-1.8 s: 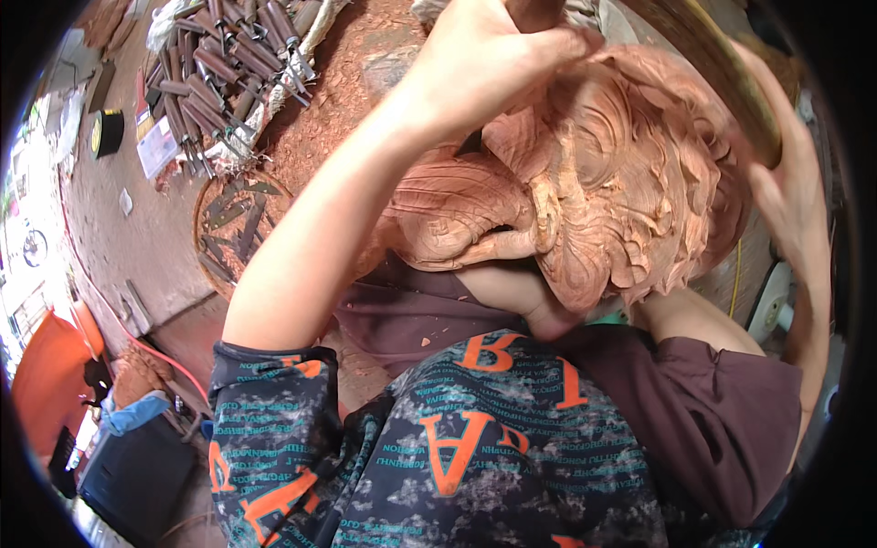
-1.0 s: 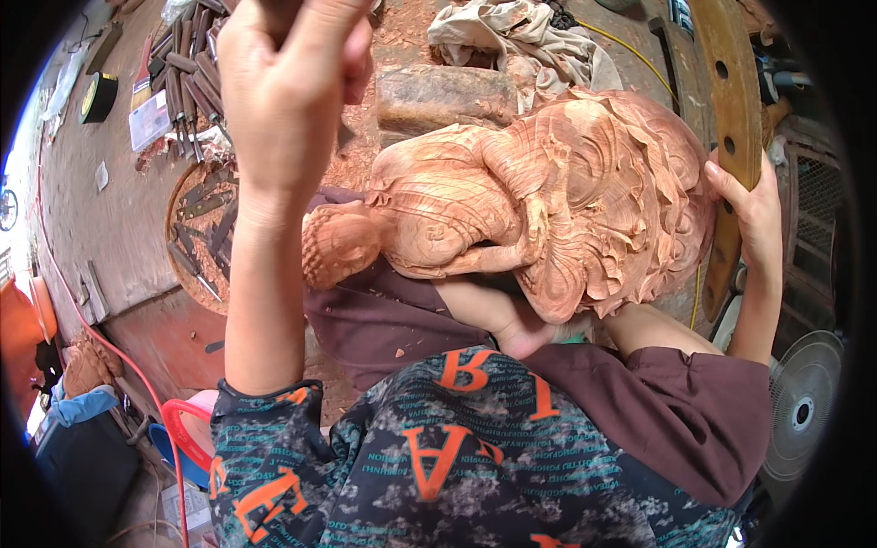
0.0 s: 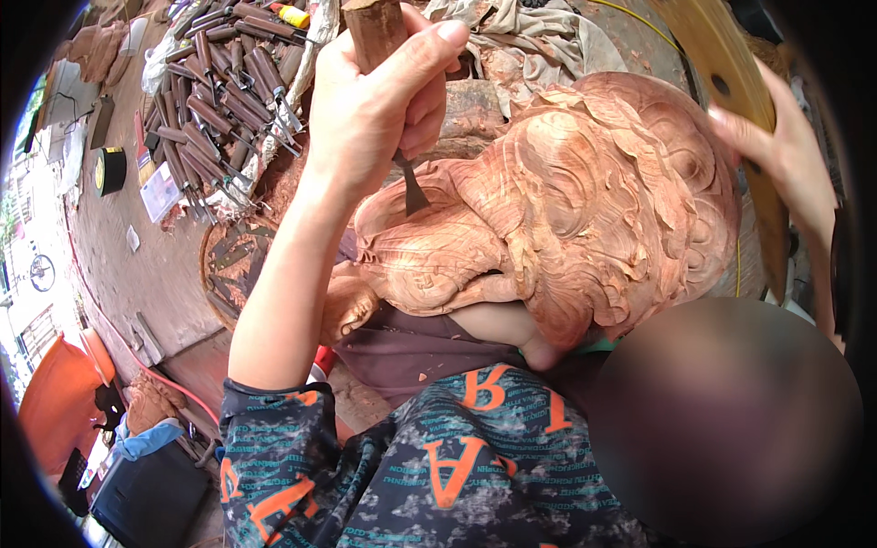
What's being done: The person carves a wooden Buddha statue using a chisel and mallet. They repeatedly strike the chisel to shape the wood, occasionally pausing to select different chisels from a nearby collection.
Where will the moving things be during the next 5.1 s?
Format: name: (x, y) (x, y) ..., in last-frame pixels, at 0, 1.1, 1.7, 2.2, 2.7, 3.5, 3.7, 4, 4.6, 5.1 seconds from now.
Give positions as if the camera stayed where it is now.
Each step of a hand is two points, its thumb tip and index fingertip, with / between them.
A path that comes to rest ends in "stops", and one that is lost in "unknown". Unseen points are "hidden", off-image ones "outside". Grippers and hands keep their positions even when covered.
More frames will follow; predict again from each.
long flat wooden mallet: (733, 103) (636, 47) (660, 53) (663, 56) (662, 58) (661, 60) (661, 60) (668, 66) (675, 77) (672, 69)
wide flat chisel with wooden handle: (392, 110) (389, 117) (343, 132) (384, 118) (390, 126) (382, 125) (367, 123) (401, 125) (403, 132) (377, 128)
left hand: (443, 19)/(425, 59) (435, 6)/(423, 52) (340, 9)/(377, 41) outside/(405, 59) (425, 18)/(402, 54) (410, 9)/(398, 61) outside/(383, 45) outside/(434, 58) (436, 25)/(418, 71) (381, 6)/(407, 48)
right hand: (708, 118)/(701, 67) (646, 89)/(604, 5) (655, 81)/(641, 2) (662, 87)/(637, 4) unknown

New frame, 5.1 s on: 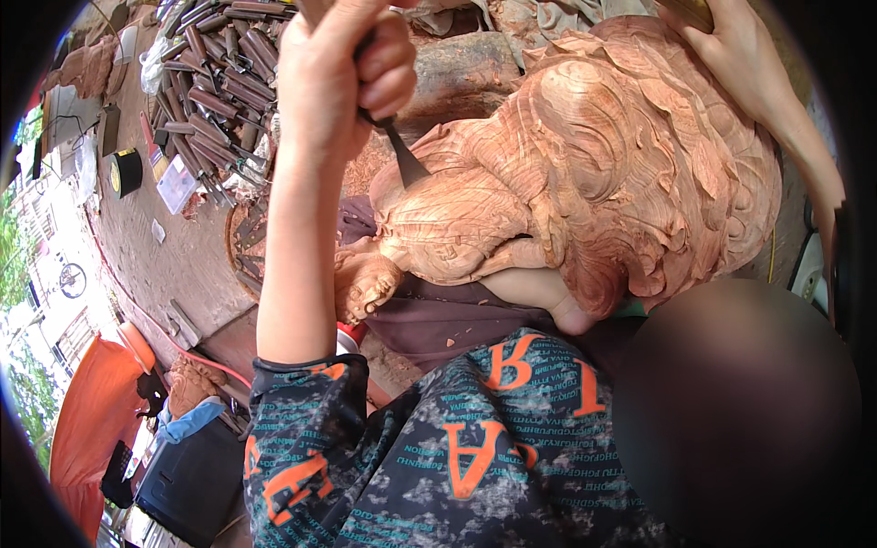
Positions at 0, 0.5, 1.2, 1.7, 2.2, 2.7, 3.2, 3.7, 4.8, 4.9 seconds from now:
long flat wooden mallet: (689, 11) outside outside outside outside outside outside outside outside outside
wide flat chisel with wooden handle: (370, 99) (387, 97) (362, 98) (368, 105) (371, 101) (373, 103) (347, 88) (401, 87) stops
left hand: outside/(389, 11) outside/(398, 35) outside/(377, 28) outside/(368, 27) outside/(382, 30) outside/(377, 31) outside/(333, 18) outside/(423, 33) outside/(443, 22) outside/(446, 17)
right hand: (676, 20)/outside (670, 14)/outside (676, 18)/outside (671, 20)/outside (675, 13)/outside (673, 13)/outside (679, 19)/outside (662, 9)/outside (647, 12)/outside (643, 13)/outside

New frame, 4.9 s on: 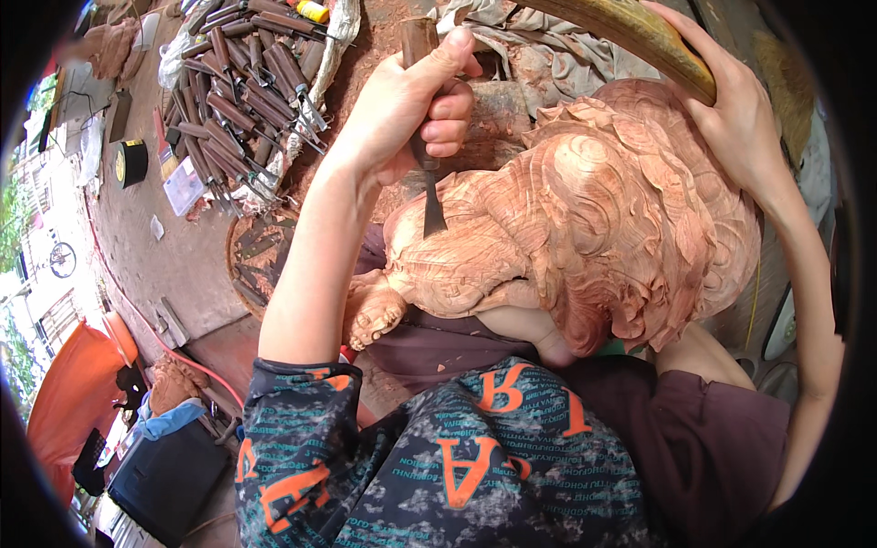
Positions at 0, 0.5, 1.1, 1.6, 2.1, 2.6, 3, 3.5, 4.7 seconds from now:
carved wooden Buddha statue: (559, 226) (559, 226) (559, 226) (559, 226) (559, 226) (559, 226) (559, 226) (548, 216) (511, 233)
long flat wooden mallet: (644, 36) (637, 32) (636, 15) (781, 110) (758, 208) (739, 246) (779, 225) (761, 231) (751, 227)
wide flat chisel with wooden handle: (425, 134) (431, 136) (282, 183) (547, 388) (350, 341) (238, 122) hidden hidden hidden
left hand: (452, 23)/(476, 71) (442, 22)/(468, 68) (202, 110)/(229, 98) (549, 414)/(553, 368) (377, 363)/(362, 308) (240, 102)/(223, 87) (260, 200)/(266, 156) (348, 273)/(315, 234) (215, 201)/(218, 191)
right hand: (656, 85)/outside (643, 80)/outside (675, 67)/outside (769, 180)/(793, 117) (739, 251)/(766, 201) (734, 264)/(755, 228) (748, 260)/(776, 227) (748, 257)/(745, 217) (736, 267)/(735, 240)

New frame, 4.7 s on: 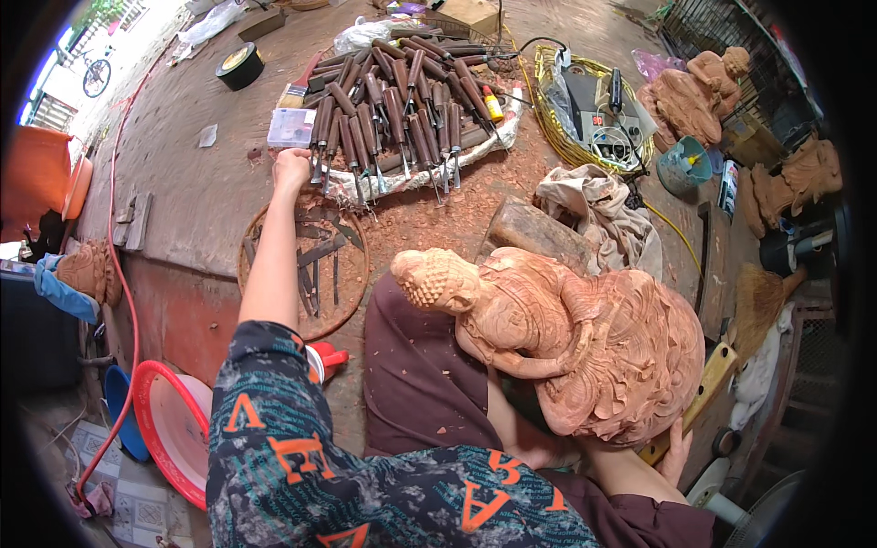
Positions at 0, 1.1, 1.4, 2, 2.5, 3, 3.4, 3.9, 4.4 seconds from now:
long flat wooden mallet: (696, 395) (786, 370) (670, 520) (632, 533) (618, 524) (597, 522) (559, 516) (552, 516) (596, 499)
narrow chisel with wooden handle: (297, 164) (625, 433) (565, 411) (570, 399) (547, 407) (522, 407) (520, 405) (535, 407) (542, 408)
left hand: (301, 159)/(308, 155) (586, 446)/(627, 421) (579, 473)/(573, 457) (587, 446)/(595, 437) (563, 470)/(569, 448) (537, 449)/(536, 417) (529, 420)/(533, 411) (547, 421)/(549, 413) (555, 421)/(557, 410)
right hand: (678, 419)/(679, 406) (728, 435)/(759, 382) (677, 485)/(715, 456) (660, 480)/(693, 471) (644, 480)/(667, 464) (637, 480)/(636, 470) (608, 493)/(591, 475) (604, 494)/(582, 478) (650, 479)/(616, 474)

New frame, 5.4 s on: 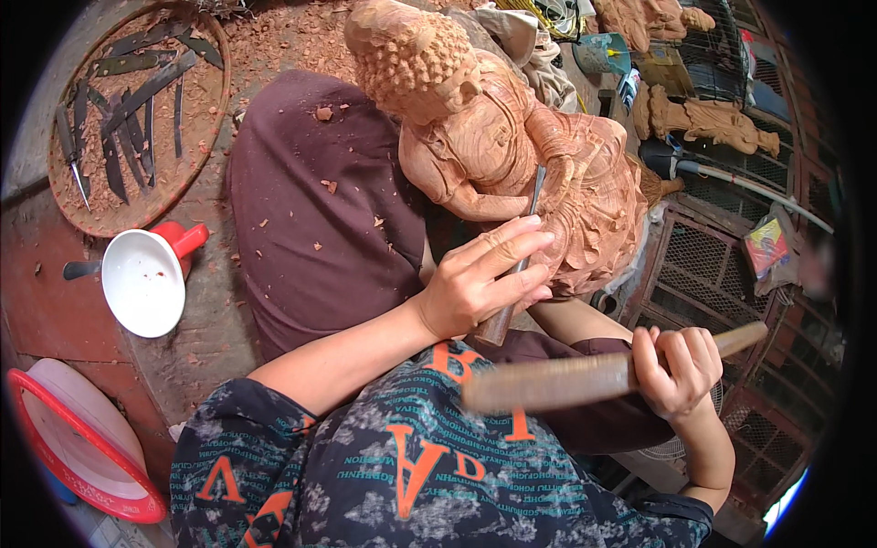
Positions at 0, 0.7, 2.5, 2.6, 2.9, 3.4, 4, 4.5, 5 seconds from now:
long flat wooden mallet: (603, 375) (609, 358) (612, 363) (609, 370) (606, 405) (615, 395) (625, 398) (619, 392) (627, 412)
left hand: (540, 290)/(537, 271) (539, 297)/(548, 269) (531, 275)/(547, 256) (531, 274)/(546, 256) (533, 277)/(550, 258) (540, 271)/(552, 251) (561, 323)/(569, 294) (567, 320)/(567, 291) (560, 323)/(559, 295)
right hand: (664, 329)/(640, 339) (663, 330)/(641, 327) (663, 330)/(643, 331) (666, 328)/(645, 329) (655, 347)/(636, 356) (666, 330)/(645, 340) (659, 320)/(647, 338) (657, 321)/(636, 336) (670, 329)/(646, 341)

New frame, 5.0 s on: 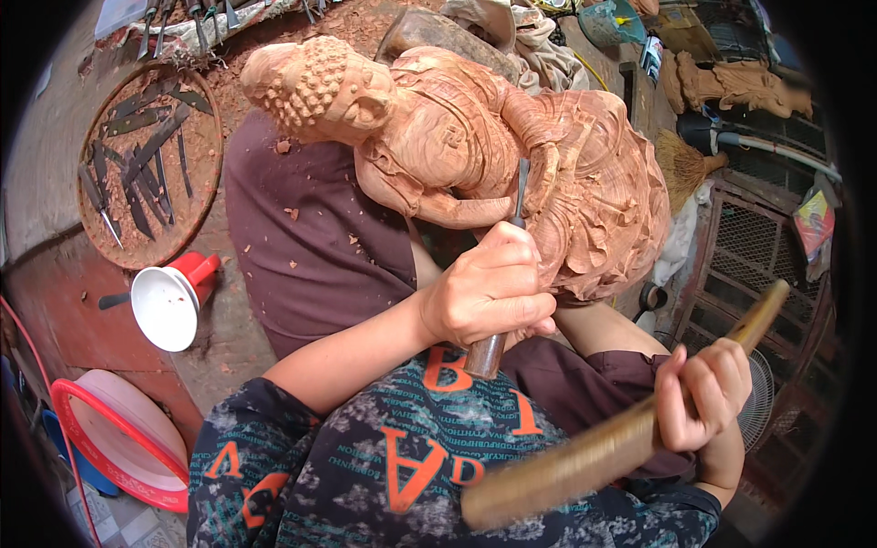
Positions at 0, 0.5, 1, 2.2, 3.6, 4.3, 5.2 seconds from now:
long flat wooden mallet: (630, 440) (626, 439) (621, 423) (634, 441) (667, 355) (672, 404) (669, 367)
narrow chisel with wooden handle: (503, 274) (497, 273) (503, 272) (518, 266) (522, 268) (517, 267) (529, 270)
left hand: (553, 336)/(548, 306) (554, 332)/(545, 306) (553, 325)/(547, 303) (566, 322)/(568, 299) (575, 344)/(562, 304) (567, 328)/(554, 296) (580, 328)/(560, 305)
right hand: (692, 339)/(656, 357) (685, 343)/(659, 374) (689, 347)/(656, 365) (685, 347)/(672, 364) (699, 273)/(692, 294) (688, 289)/(682, 315) (700, 265)/(707, 288)

